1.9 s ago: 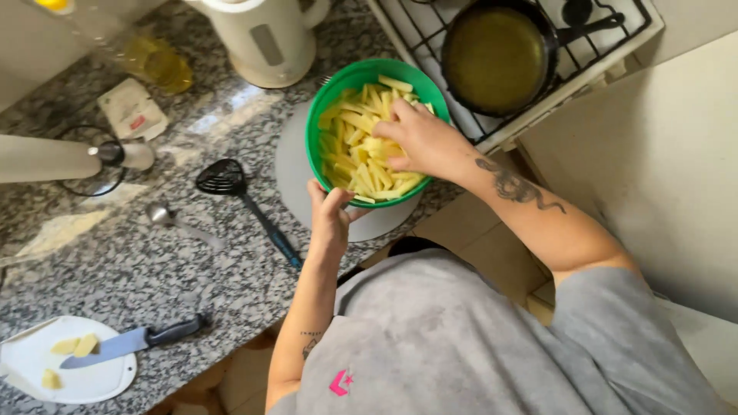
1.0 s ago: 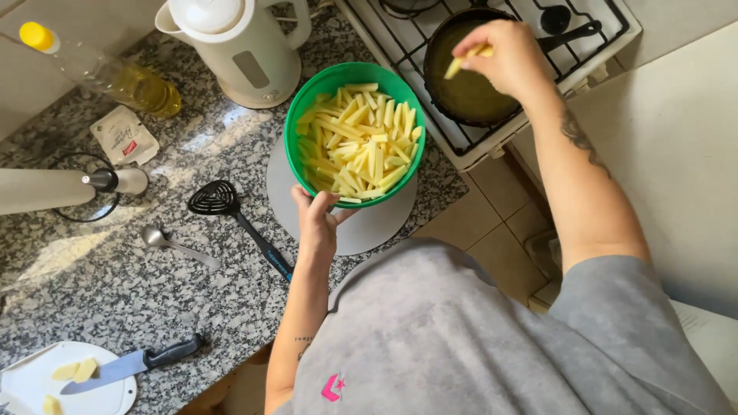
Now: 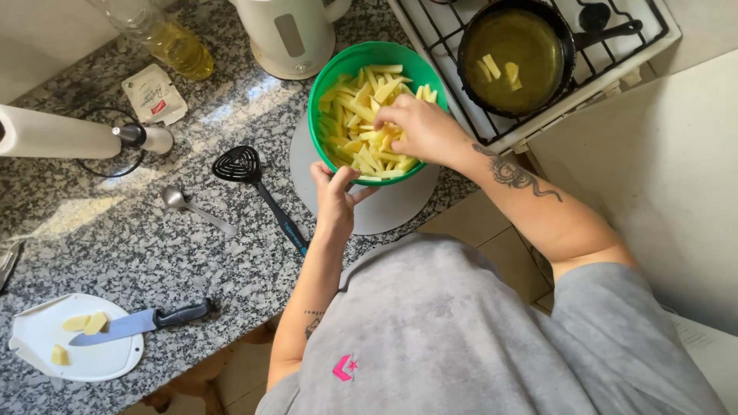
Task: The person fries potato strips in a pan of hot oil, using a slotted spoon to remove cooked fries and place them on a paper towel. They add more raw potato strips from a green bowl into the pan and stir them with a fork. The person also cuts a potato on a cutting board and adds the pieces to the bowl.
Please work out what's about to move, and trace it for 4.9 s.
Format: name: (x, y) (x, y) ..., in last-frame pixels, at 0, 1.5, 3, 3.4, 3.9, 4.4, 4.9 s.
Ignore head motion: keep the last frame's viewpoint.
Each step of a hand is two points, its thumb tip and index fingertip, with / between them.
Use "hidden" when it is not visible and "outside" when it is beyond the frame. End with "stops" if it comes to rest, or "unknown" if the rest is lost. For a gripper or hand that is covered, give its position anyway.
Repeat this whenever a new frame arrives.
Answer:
handful of potato strips: hidden hidden hidden hidden (380, 121) (413, 66) (518, 44)
right hand: (396, 147)/(381, 129) (379, 116)/(370, 65) (528, 23)/(520, 8) (383, 163)/(372, 92) (377, 134)/(365, 122) (405, 83)/(401, 67) (510, 42)/(507, 36)

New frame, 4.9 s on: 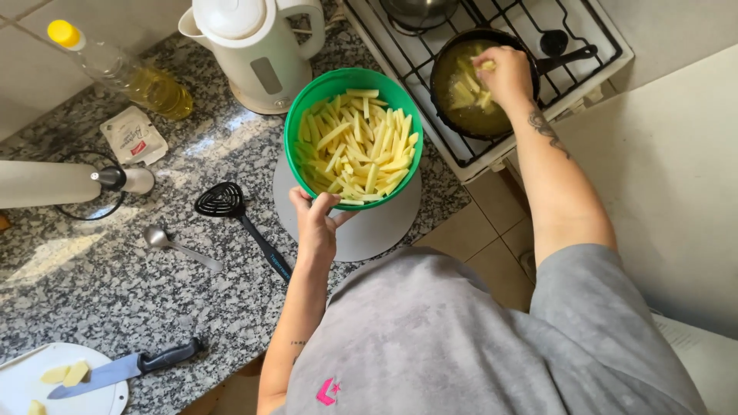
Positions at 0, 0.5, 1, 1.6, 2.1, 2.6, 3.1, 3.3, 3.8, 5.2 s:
green bowl of potato strips: (353, 138) (361, 136) (360, 138) (371, 138) (372, 135) (367, 135) (358, 138) (359, 137) (358, 139) (364, 141)
handful of potato strips: hidden hidden hidden (343, 135) (385, 132) (422, 75) (478, 95) (475, 103) (490, 105) hidden
left hand: (333, 197)/(308, 198) (341, 195)/(315, 195) (345, 198)/(314, 195) (352, 198)/(318, 192) (349, 196)/(323, 191) (344, 196)/(317, 193) (337, 196)/(312, 194) (337, 197)/(313, 194) (336, 197)/(312, 194) (347, 194)/(318, 191)
right hand: (478, 68)/(475, 62) (405, 87)/(403, 70) (326, 156)/(335, 111) (345, 159)/(334, 144) (368, 128)/(368, 123) (414, 64)/(416, 54) (474, 79)/(476, 78) (468, 95)/(470, 90) (493, 92)/(489, 88) (355, 175)/(339, 156)

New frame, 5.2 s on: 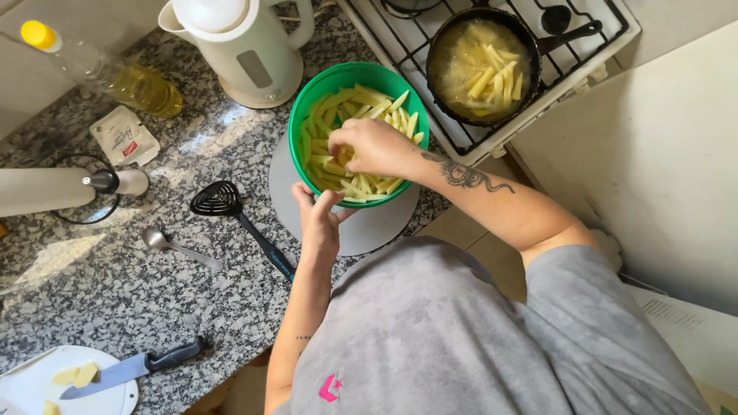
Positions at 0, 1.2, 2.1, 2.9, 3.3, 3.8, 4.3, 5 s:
green bowl of potato strips: (357, 135) (349, 132) (367, 143) (381, 137) (368, 119) (359, 117) (362, 124) (371, 118)
handful of potato strips: (344, 153) (476, 75) hidden hidden hidden hidden hidden hidden
handful of potato strips: hidden hidden hidden (399, 146) (482, 39) hidden hidden hidden
handful of potato strips: hidden hidden hidden hidden hidden hidden (339, 162) (457, 50)
left hand: (342, 191)/(313, 189) (329, 193)/(304, 193) (346, 199)/(318, 195) (360, 191)/(330, 186) (347, 179)/(322, 179) (341, 176)/(317, 177) (347, 181)/(319, 180) (348, 178)/(323, 176)
right hand: (351, 169)/(334, 151) (463, 61)/(464, 54) (358, 190)/(349, 154) (387, 162)/(388, 150) (467, 42)/(474, 34) (414, 46)/(415, 36) (350, 171)/(329, 149) (449, 46)/(448, 37)

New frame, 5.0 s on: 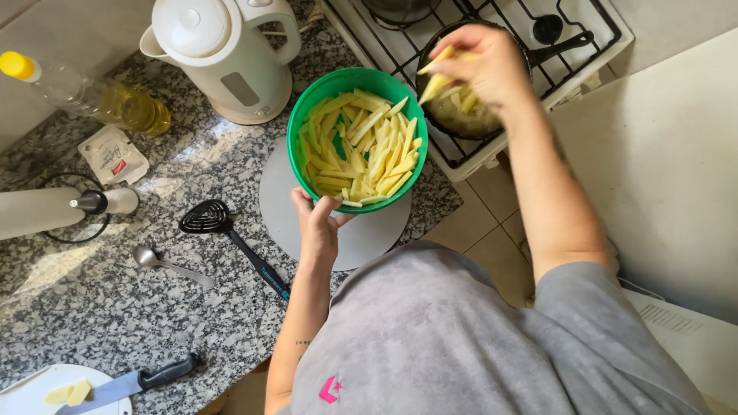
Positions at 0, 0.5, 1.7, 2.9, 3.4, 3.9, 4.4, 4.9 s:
green bowl of potato strips: (357, 139) (353, 140) (359, 147) (157, 290) (53, 329) stops
fork with brown handle: hidden hidden hidden (320, 151) (320, 151) (338, 127) (457, 185) (486, 167)
handful of potato strips: (443, 71) (480, 54) hidden hidden hidden hidden hidden hidden
left hand: (335, 200)/(311, 197) (332, 201)/(308, 200) (338, 206)/(310, 203) (180, 360)/(161, 340) (82, 364)/(100, 360) (113, 371)/(107, 381) (253, 270)/(244, 260) (279, 265)/(275, 253)
right hand: (434, 67)/(433, 59) (489, 41)/(489, 24) (420, 108)/(421, 99) (361, 168)/(364, 161) (342, 208)/(343, 196) (359, 140)/(359, 127) (460, 202)/(461, 183) (490, 183)/(489, 170)

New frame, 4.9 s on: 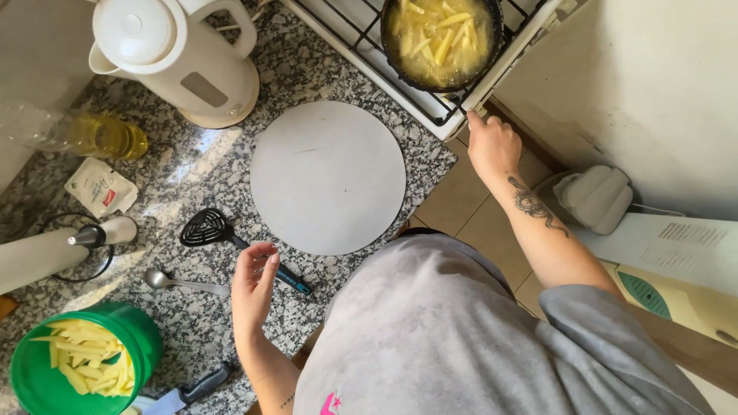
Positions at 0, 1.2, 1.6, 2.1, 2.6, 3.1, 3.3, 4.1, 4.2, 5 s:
fork with brown handle: (465, 112) (460, 134) (353, 191) (281, 205) (216, 320) outside outside outside outside outside
single potato strip: (455, 98) (427, 112) (319, 167) (229, 169) (166, 315) outside outside (72, 403) outside outside
left hand: (276, 254)/(271, 245) (312, 222)/(311, 212) (295, 220)/(257, 209) (246, 339)/(235, 334) (317, 386)/(310, 386) outside outside outside outside outside
right hand: (474, 129)/(470, 116) (478, 137)/(464, 132) (382, 180)/(367, 183) (311, 204)/(307, 206) (243, 305)/(240, 306) outside outside (127, 414)/(113, 397) outside outside

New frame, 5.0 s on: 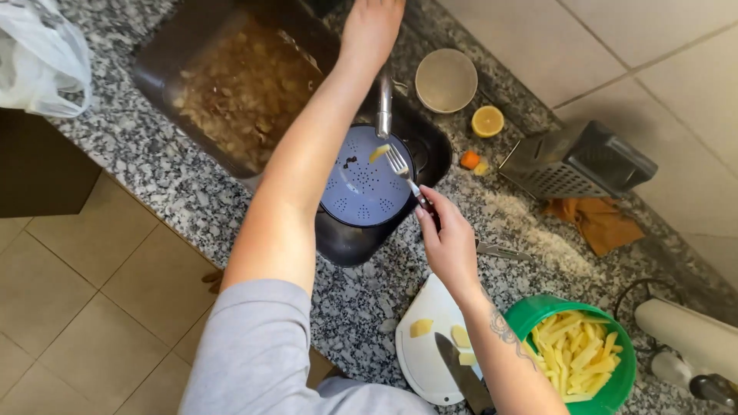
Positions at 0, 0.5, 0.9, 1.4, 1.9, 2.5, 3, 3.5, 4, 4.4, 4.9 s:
fork with brown handle: (413, 188) (413, 178) (428, 177) (418, 209) (428, 270) (443, 332) (515, 399) outside outside outside outside
single potato strip: (379, 152) (376, 143) (395, 138) (391, 166) (394, 232) (405, 299) (350, 286) (494, 380) outside outside outside
right hand: (422, 205)/(422, 184) (422, 196)/(424, 176) (436, 203)/(438, 183) (430, 239)/(433, 215) (439, 310)/(440, 282) (454, 379)/(456, 346) outside outside outside outside outside

